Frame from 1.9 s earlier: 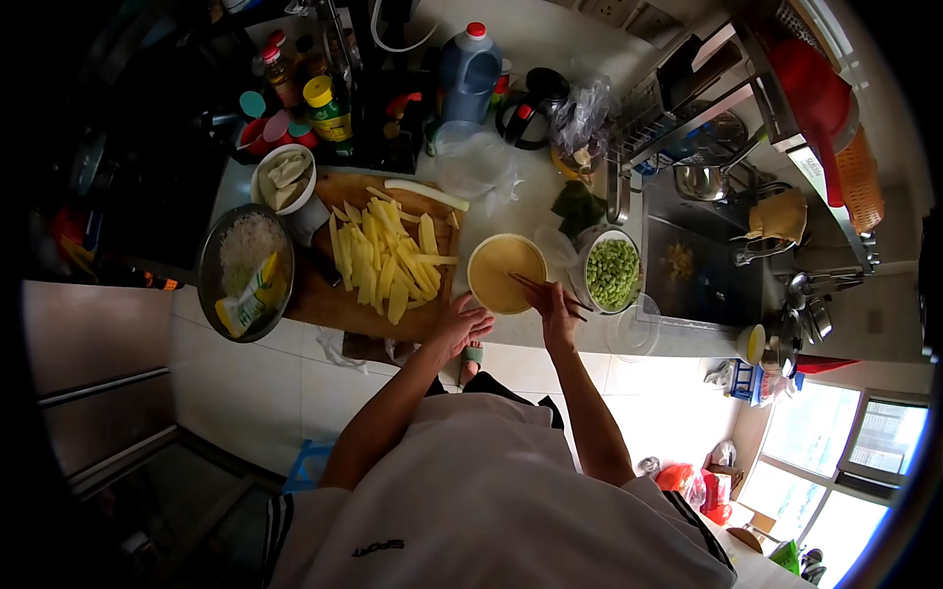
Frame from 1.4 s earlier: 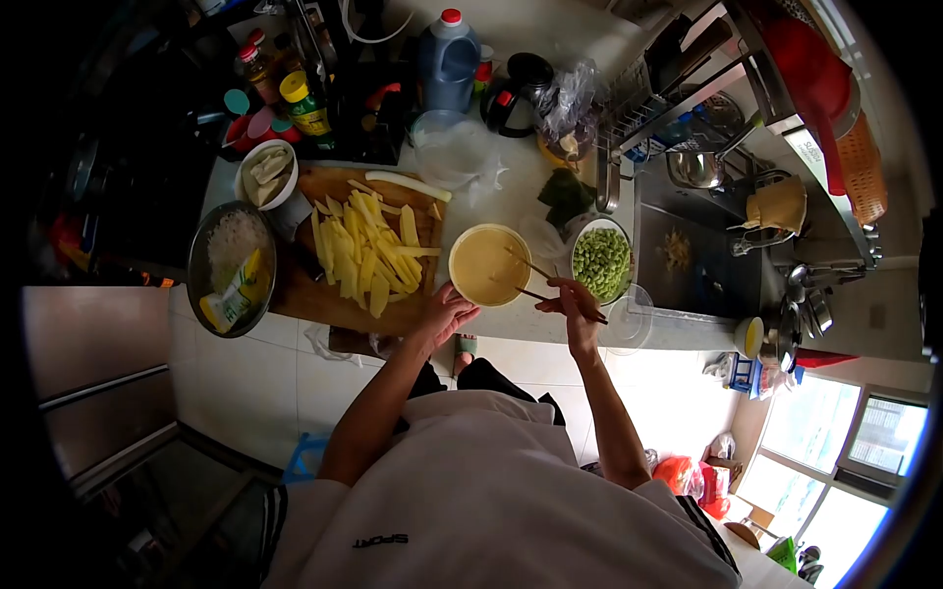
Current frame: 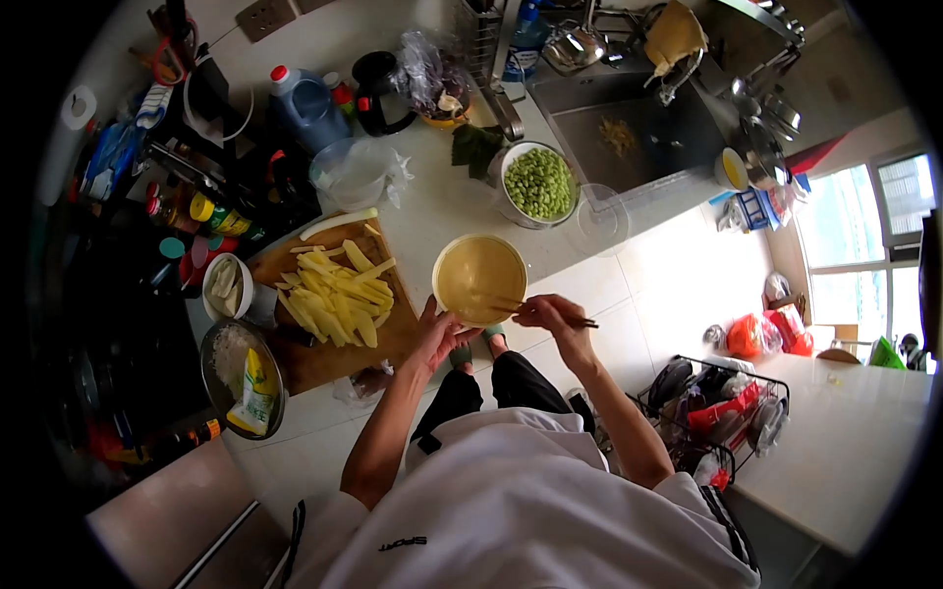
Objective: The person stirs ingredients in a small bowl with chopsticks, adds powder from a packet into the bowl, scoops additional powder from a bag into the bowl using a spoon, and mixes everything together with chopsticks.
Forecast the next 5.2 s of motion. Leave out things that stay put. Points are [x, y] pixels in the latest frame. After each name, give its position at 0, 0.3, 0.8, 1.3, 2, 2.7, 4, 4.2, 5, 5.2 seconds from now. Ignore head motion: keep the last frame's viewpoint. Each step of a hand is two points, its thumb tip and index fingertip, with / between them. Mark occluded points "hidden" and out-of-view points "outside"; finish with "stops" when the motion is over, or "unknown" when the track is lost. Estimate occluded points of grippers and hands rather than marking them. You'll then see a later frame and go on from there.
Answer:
yellow bowl of batter: [479, 280] [518, 290] [641, 299] [749, 293] [813, 247] [832, 223] [814, 190] [811, 190] [800, 198] [801, 196]
pair of wooden chopsticks: [533, 311] [598, 325] [705, 335] [777, 326] [829, 280] [843, 246] [826, 206] [820, 198] [805, 205] [805, 203]
left hand: [459, 307]/[451, 287] [492, 319]/[487, 294] [620, 326]/[616, 287] [742, 303]/[737, 284] [811, 242]/[806, 237] [834, 219]/[825, 216] [817, 188]/[808, 187] [814, 188]/[805, 188] [804, 194]/[795, 196] [804, 193]/[795, 194]
right hand: [545, 302]/[529, 303] [608, 318]/[593, 314] [709, 328]/[697, 328] [784, 324]/[773, 318] [832, 280]/[827, 275] [846, 243]/[840, 241] [827, 205]/[823, 203] [823, 206]/[821, 198] [805, 184]/[803, 184] [800, 195]/[799, 194]

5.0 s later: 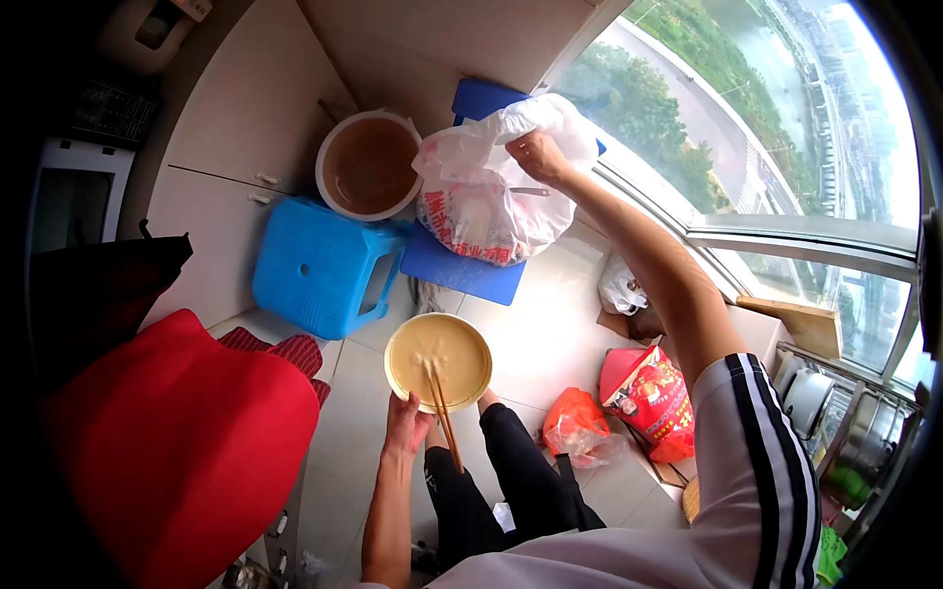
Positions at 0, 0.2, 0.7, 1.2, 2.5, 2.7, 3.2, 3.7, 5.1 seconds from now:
yellow bowl of batter: [438, 362] [436, 357] [433, 350] [429, 362] [436, 370] [439, 364] [450, 351] [453, 347] [440, 354]
pair of wooden chopsticks: [443, 415] [442, 409] [437, 401] [430, 413] [436, 422] [437, 418] [444, 406] [449, 396] [442, 412]
white plastic flour bag with red print: [498, 184] [498, 197] [488, 209] [499, 199] stops
long-handled metal spoon: [528, 191] hidden hidden hidden [529, 204] [547, 192] [566, 205] [558, 251] [568, 299]
left hand: [415, 393]/[417, 365] [413, 388]/[415, 360] [409, 381]/[410, 352] [404, 393]/[406, 363] [408, 403]/[411, 368] [409, 398]/[412, 362] [419, 385]/[422, 349] [424, 376]/[428, 346] [413, 385]/[417, 356]
right hand: [509, 152]/[508, 148] [523, 191]/[521, 183] [514, 215]/[513, 205] [551, 181]/[548, 185] [555, 208]/[550, 206] [583, 202]/[574, 194] [586, 208]/[581, 204] [593, 263]/[587, 257] [583, 351]/[584, 327]

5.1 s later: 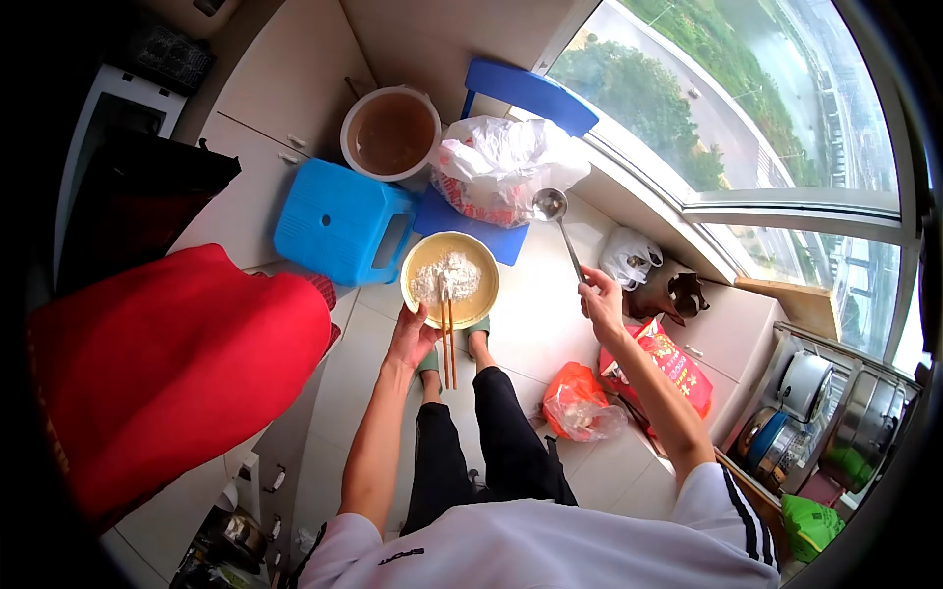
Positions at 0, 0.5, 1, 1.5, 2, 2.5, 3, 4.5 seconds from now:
yellow bowl of batter: [449, 280] [413, 349] [348, 513] outside outside outside outside outside
pair of wooden chopsticks: [448, 336] [428, 401] [362, 575] outside outside outside outside outside
left hand: [424, 304]/[428, 285] [390, 385]/[397, 360] [344, 540]/[340, 507] outside outside outside outside outside
right hand: [579, 287]/[580, 267] [522, 306]/[510, 286] outside outside outside outside outside outside

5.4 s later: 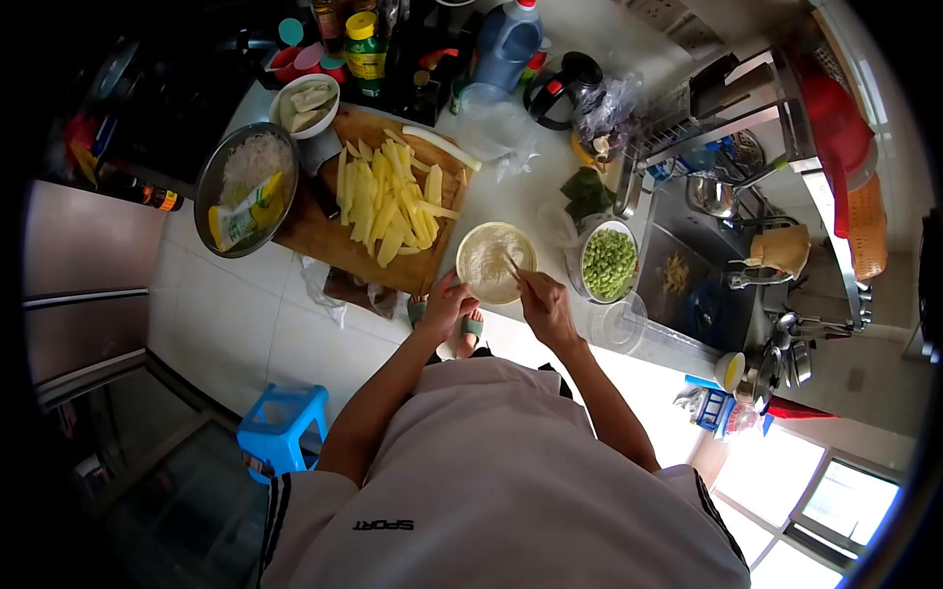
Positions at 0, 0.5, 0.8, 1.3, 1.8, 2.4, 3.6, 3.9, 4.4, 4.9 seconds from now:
pair of wooden chopsticks: [516, 272] [515, 279] [505, 288] [499, 282] [503, 271] [502, 287] [513, 278] [499, 281] stops
right hand: [525, 284]/[521, 274] [518, 286]/[516, 281] [512, 295]/[510, 289] [505, 291]/[503, 284] [512, 281]/[509, 275] [510, 285]/[511, 286] [518, 281]/[515, 278] [509, 284]/[505, 281] stops

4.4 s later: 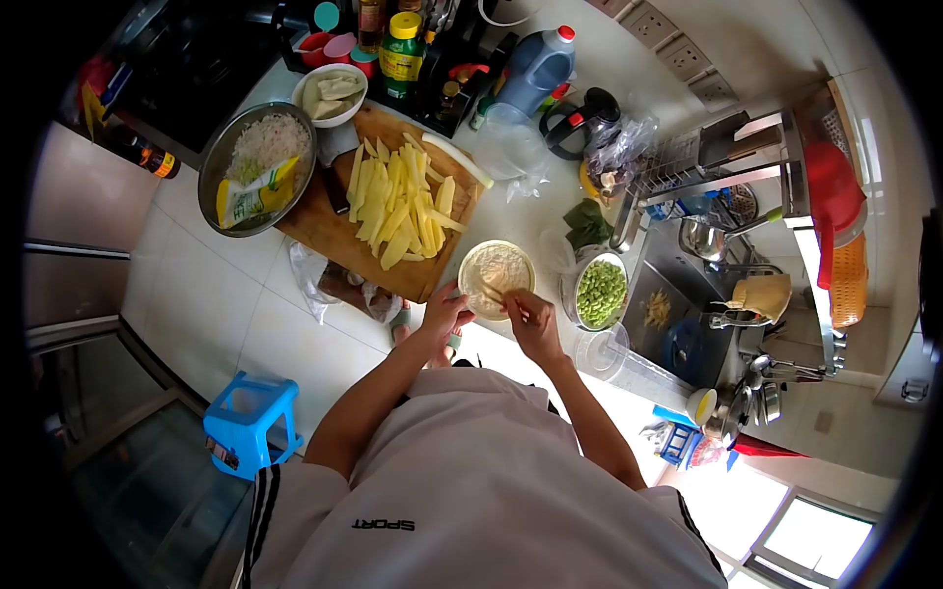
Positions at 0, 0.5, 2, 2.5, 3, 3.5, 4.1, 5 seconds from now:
pair of wooden chopsticks: [501, 296] [503, 293] [501, 289] [501, 294] [503, 294] [510, 294] [525, 281] [508, 305]

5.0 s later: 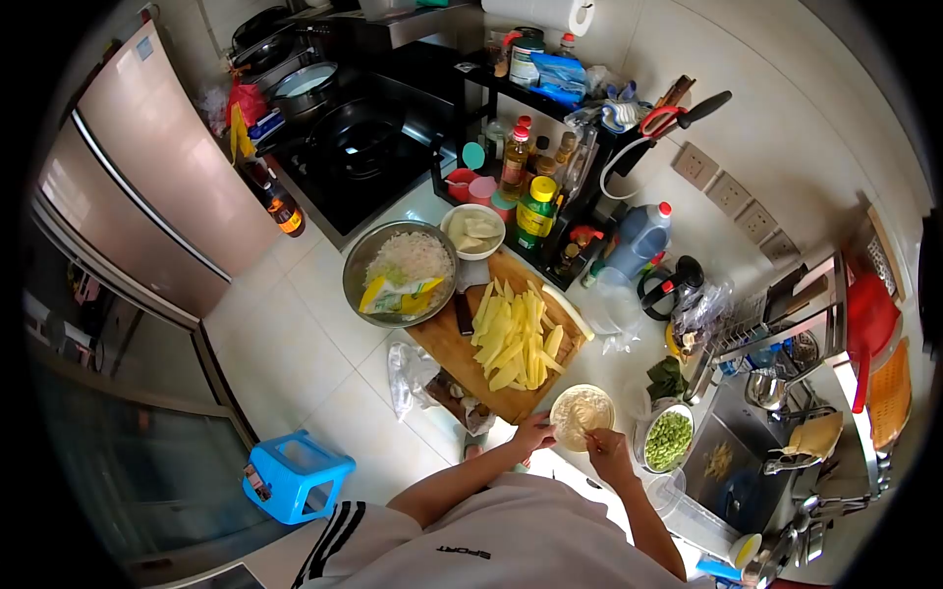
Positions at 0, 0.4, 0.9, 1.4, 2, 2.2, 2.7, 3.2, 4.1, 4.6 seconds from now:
pair of wooden chopsticks: [589, 436] [597, 421] [599, 426] [602, 423] [586, 429] [598, 432] [622, 428] [612, 441] [612, 426] [601, 427]
right hand: [592, 438]/[590, 436] [600, 429]/[599, 428] [598, 427]/[598, 425] [606, 428]/[603, 424] [591, 431]/[588, 430] [599, 428]/[595, 428] [635, 419]/[625, 424] [630, 428]/[617, 436] [629, 421]/[615, 422] [615, 422]/[604, 424]

